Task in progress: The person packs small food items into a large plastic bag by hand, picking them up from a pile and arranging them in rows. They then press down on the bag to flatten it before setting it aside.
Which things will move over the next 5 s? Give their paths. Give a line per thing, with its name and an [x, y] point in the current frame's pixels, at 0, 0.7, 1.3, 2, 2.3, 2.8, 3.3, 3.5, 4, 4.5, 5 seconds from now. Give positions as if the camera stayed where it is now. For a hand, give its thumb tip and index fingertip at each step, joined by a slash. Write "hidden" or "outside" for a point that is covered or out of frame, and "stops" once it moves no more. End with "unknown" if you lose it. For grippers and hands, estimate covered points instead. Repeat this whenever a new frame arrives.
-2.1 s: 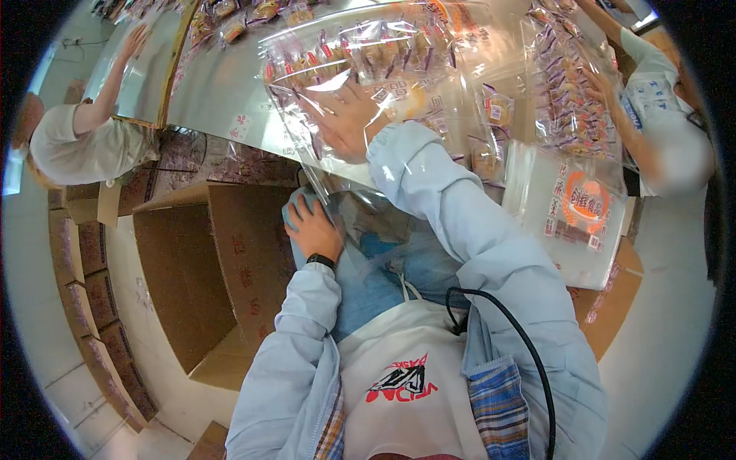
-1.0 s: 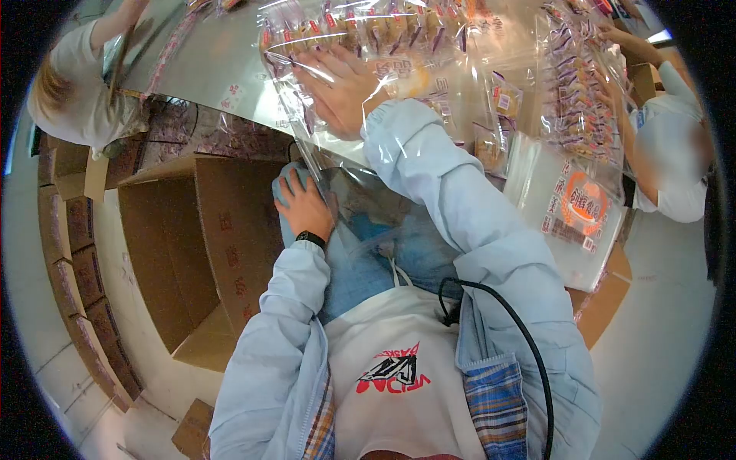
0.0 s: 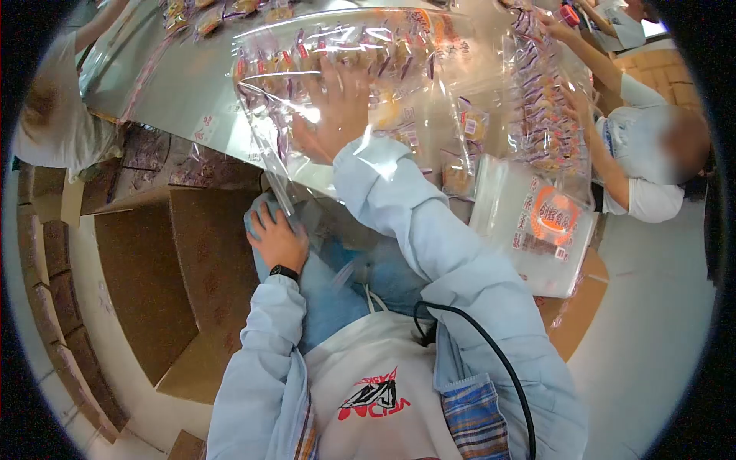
purple-edged wrapped pastry: hidden [277, 128] [277, 128] [277, 128] [277, 128] [281, 135] [276, 144] [271, 142] [268, 137] [262, 140] [262, 123]
left hand: [298, 227]/[277, 211] [298, 228]/[276, 210] [298, 231]/[279, 212] [297, 229]/[274, 211] [290, 230]/[275, 219] [325, 257]/[262, 194] [270, 259]/[264, 249] [272, 271]/[268, 264] [348, 254]/[331, 226] [306, 187]/[270, 144] [280, 136]/[251, 125]
right hand: [295, 119]/[308, 73] [299, 120]/[309, 79] [302, 115]/[311, 74] [298, 116]/[306, 76] [301, 134]/[311, 105] [283, 157]/[294, 108] [285, 158]/[272, 130] [286, 167]/[263, 146] [270, 153]/[264, 121] [284, 157]/[265, 121] [392, 173]/[406, 124]

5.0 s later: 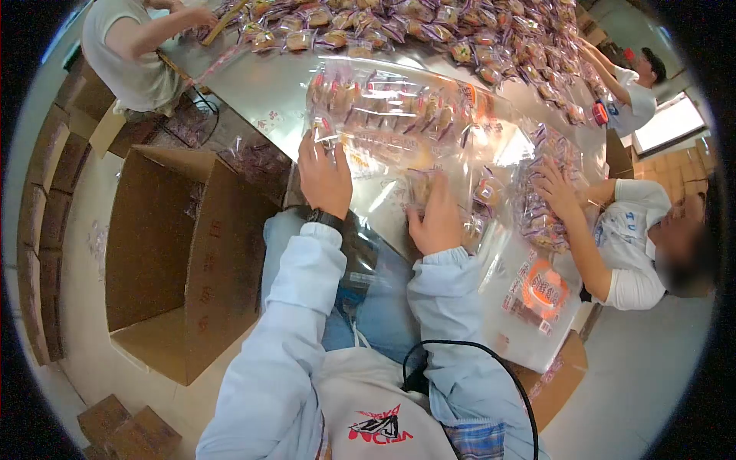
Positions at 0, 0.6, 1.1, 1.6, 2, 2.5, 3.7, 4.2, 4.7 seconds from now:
large clear plastic bag: [382, 155] [382, 155] [382, 155] [382, 155] [382, 155] [382, 155] [382, 155] [382, 155] [393, 177]
purple-edged wrapped pastry: [323, 132] [321, 142] [318, 151] [317, 143] [310, 136] stops
purple-edged wrapped pastry: [421, 189] [353, 140] [350, 147] [348, 147] [334, 137] [333, 139] stops
pair of wrapped pastries: [482, 207] [482, 207] [482, 207] [482, 207] [482, 207] [482, 207] [519, 209] [395, 277] [372, 204]
left hand: [335, 147]/[316, 129] [330, 151]/[308, 136] [329, 148]/[305, 134] [340, 147]/[304, 131] [346, 160]/[326, 142] [354, 167]/[337, 142] [346, 289]/[342, 266] [317, 195]/[333, 179] [314, 164]/[333, 156]
right hand: [413, 211]/[436, 173] [352, 150]/[358, 131] [343, 153]/[351, 129] [341, 153]/[346, 139] [341, 147]/[354, 121] [348, 165]/[349, 138] [496, 221]/[520, 193] [393, 310]/[395, 274] [345, 227]/[390, 179]

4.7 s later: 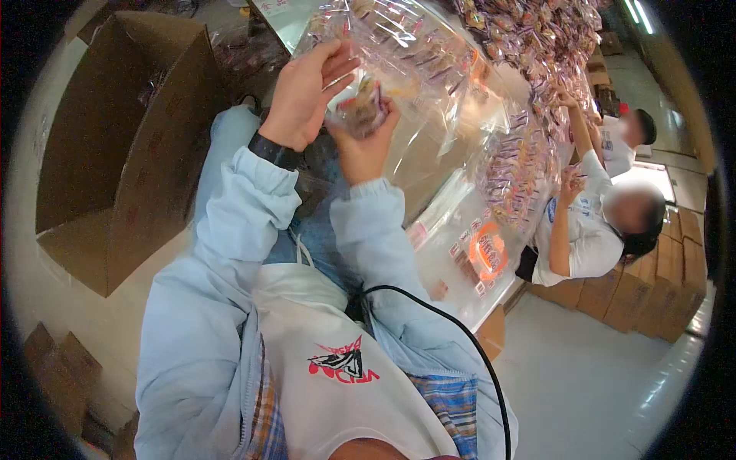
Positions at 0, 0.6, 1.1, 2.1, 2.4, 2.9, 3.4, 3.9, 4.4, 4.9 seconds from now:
large clear plastic bag: [385, 92] [377, 78] [386, 67] stops
pair of wrapped pastries: [360, 108] [369, 71] [371, 63] [379, 65] [375, 62] stops
left hand: [327, 44]/[347, 45] [343, 77]/[345, 56] [360, 67]/[363, 38] [355, 57]/[365, 34] [349, 67]/[357, 35] [342, 63]/[296, 37] [337, 47]/[311, 21] [363, 103]/[358, 80] [255, 229]/[260, 226] [254, 169]/[248, 144]
right hand: [328, 120]/[387, 89] [352, 82]/[387, 52] [355, 78]/[384, 48] [370, 67]/[391, 54] [367, 66]/[389, 49] [364, 73]/[384, 55] [365, 70]/[389, 51] [375, 67]/[385, 57] [366, 126]/[407, 95] [375, 73]/[404, 72]

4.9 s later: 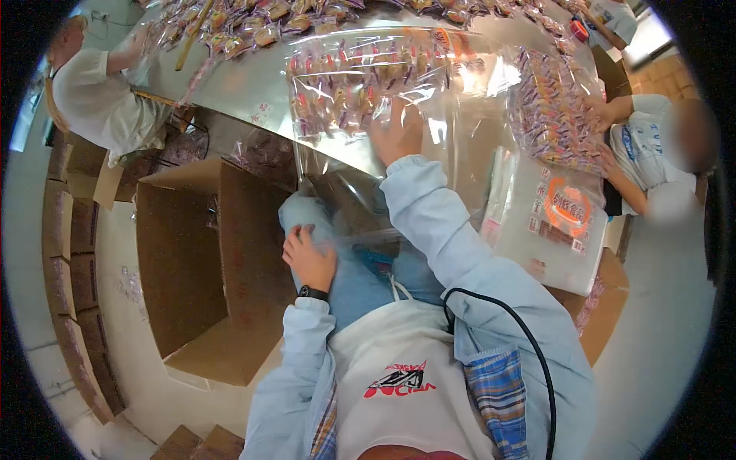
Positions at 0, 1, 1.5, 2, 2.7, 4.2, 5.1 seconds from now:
pair of wrapped pastries: [361, 112] [352, 101] [353, 100] [349, 99] [351, 104] stops
left hand: [326, 243]/[311, 227] [316, 208]/[306, 204] [315, 209]/[302, 202] [315, 209]/[304, 201] [315, 209]/[304, 200] [315, 191]/[296, 188] [321, 191]/[301, 183]
right hand: [370, 116]/[391, 99] [360, 114]/[368, 82] [352, 119]/[368, 84] [353, 115]/[346, 91] [358, 117]/[370, 86] [312, 15]/outside outside

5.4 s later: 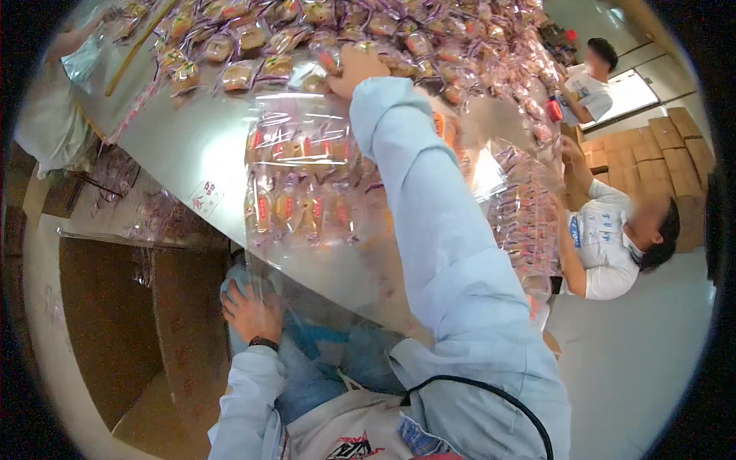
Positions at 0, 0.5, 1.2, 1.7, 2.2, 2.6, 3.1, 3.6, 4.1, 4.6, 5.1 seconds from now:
large clear plastic bag: [339, 207] [339, 207] [339, 207] [339, 207] [339, 207] [339, 207] [339, 207] [354, 232] [365, 256] [365, 255] [361, 310]
handful of wrapped pastries: [333, 62] [310, 62] [363, 44] [322, 66] [314, 68] [470, 90] [511, 270] [393, 375] [358, 320] [381, 221] [380, 237]
left hand: [272, 296]/[247, 279] [266, 298]/[243, 281] [273, 297]/[254, 287] [322, 329]/[316, 326] [325, 328]/[319, 324] [328, 333]/[325, 327] [365, 395]/[361, 381] [333, 288]/[342, 276] [352, 305]/[346, 291] [359, 296]/[346, 280] [392, 388]/[379, 387]
right hand: [328, 79]/[350, 59] [292, 87]/[334, 51] [358, 55]/[377, 34] [331, 80]/[341, 55] [323, 79]/[328, 56] [463, 112]/[469, 61] [503, 287]/[506, 264] [386, 393]/[373, 362] [369, 343]/[369, 313] [365, 229]/[390, 193] [371, 248]/[388, 214]

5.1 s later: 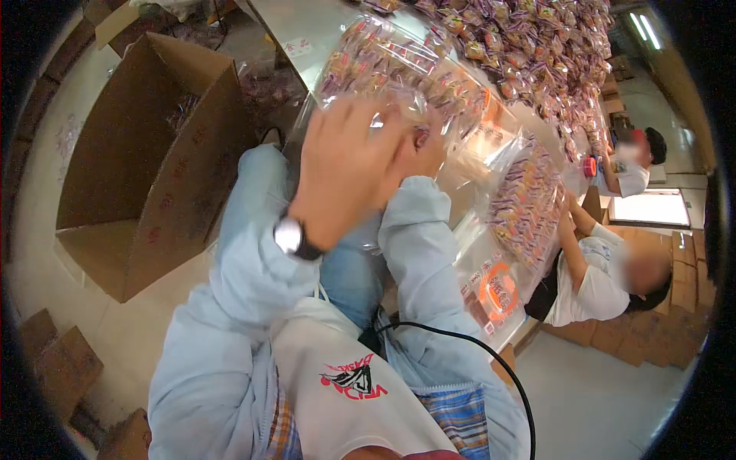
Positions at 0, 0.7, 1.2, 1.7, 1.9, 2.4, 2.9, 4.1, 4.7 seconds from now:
left hand: [406, 146]/[399, 128] [410, 129]/[399, 119] [409, 129]/[405, 123] [428, 131]/[424, 116] [420, 128]/[411, 121] [407, 139]/[401, 130] [409, 143]/[401, 136] [392, 110]/[388, 98] [401, 126]/[415, 114]
right hand: [408, 127]/[431, 110] [423, 124]/[431, 119] [425, 129]/[439, 120] [402, 143]/[438, 127] [427, 148]/[449, 138] [423, 145]/[444, 139] [427, 149]/[447, 136] [428, 148]/[450, 132] [416, 144]/[451, 127]

